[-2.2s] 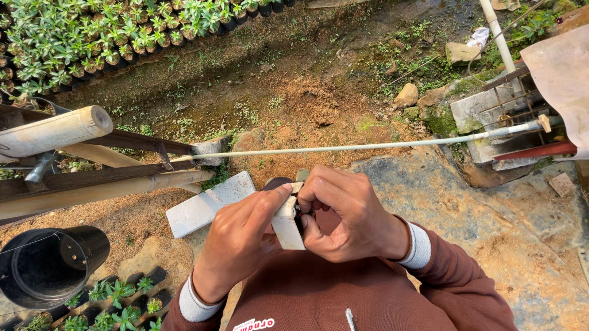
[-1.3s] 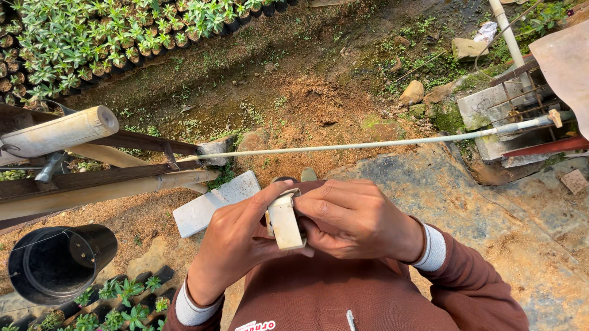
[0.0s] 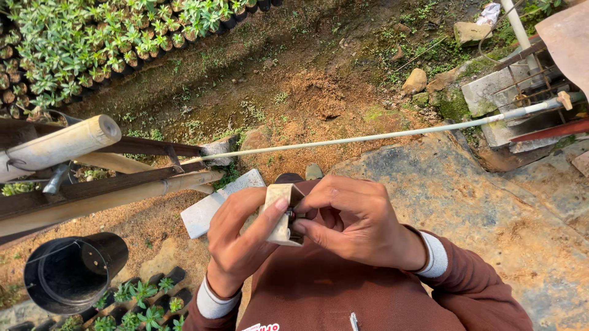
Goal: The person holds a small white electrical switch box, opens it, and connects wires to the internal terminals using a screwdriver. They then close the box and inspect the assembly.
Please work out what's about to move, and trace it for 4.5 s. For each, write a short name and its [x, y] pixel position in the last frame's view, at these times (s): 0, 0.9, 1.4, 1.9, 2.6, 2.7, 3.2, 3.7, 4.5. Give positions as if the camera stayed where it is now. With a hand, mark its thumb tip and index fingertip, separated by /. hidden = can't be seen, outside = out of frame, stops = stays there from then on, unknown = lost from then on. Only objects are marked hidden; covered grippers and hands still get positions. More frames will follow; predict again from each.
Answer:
small white electrical switch box: [283, 214] [300, 244] [307, 245] [285, 215] [312, 199] [310, 201] [315, 204] [330, 242] [318, 216]
left hand: [294, 222]/[281, 198] [301, 239]/[303, 225] [302, 241]/[307, 222] [302, 243]/[273, 155] [306, 217]/[299, 166] [306, 218]/[303, 175] [314, 220]/[306, 186] [310, 228]/[320, 209] [315, 234]/[309, 198]
right hand: [300, 226]/[301, 209] [310, 236]/[308, 222] [314, 234]/[314, 221] [316, 213]/[322, 202] [331, 214]/[324, 174] [331, 216]/[325, 175] [333, 219]/[327, 180] [322, 238]/[335, 209] [334, 237]/[324, 193]

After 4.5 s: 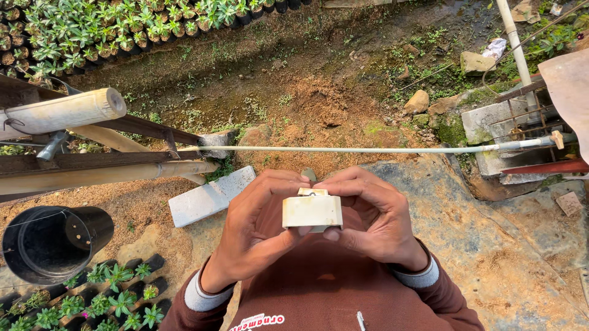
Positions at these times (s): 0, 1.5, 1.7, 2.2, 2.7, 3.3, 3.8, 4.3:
small white electrical switch box: [312, 211] [311, 248] [311, 252] [310, 250] [313, 191] [321, 176] [322, 170] [328, 166]
left hand: [307, 229]/[305, 192] [308, 258]/[300, 217] [306, 257]/[300, 222] [308, 252]/[303, 209] [311, 201]/[301, 184] [319, 191]/[312, 164] [322, 185]/[315, 157] [324, 194]/[316, 148]
right hand: [325, 234]/[321, 190] [318, 247]/[319, 211] [316, 251]/[317, 213] [322, 252]/[323, 212] [337, 207]/[321, 168] [347, 187]/[328, 160] [348, 180]/[331, 151] [355, 175]/[332, 151]

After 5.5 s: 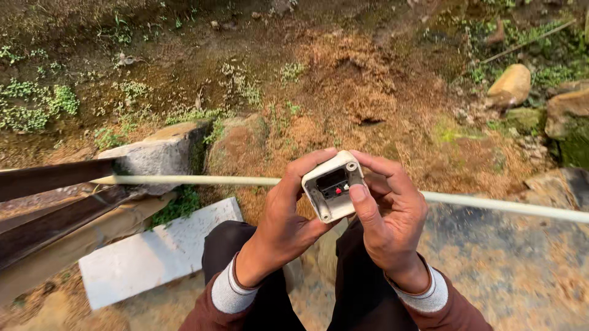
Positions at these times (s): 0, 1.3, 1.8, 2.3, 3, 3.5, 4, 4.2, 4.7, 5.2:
small white electrical switch box: [335, 187] [336, 218] [333, 218] [330, 221] [326, 222] [329, 220] [333, 222] [334, 226] [334, 230] [311, 230]
left hand: [348, 212]/[328, 153] [340, 243]/[341, 192] [335, 248]/[340, 193] [331, 253]/[340, 197] [330, 247]/[333, 194] [331, 224]/[328, 203] [335, 235]/[336, 205] [336, 239]/[339, 208] [336, 240]/[335, 210] [328, 240]/[312, 212]
right hand: [359, 190]/[361, 159] [360, 227]/[362, 215] [356, 234]/[357, 219] [351, 237]/[355, 223] [348, 235]/[351, 222] [336, 224]/[344, 221] [333, 231]/[339, 220] [335, 234]/[340, 226] [335, 237]/[340, 230] [334, 242]/[335, 208]

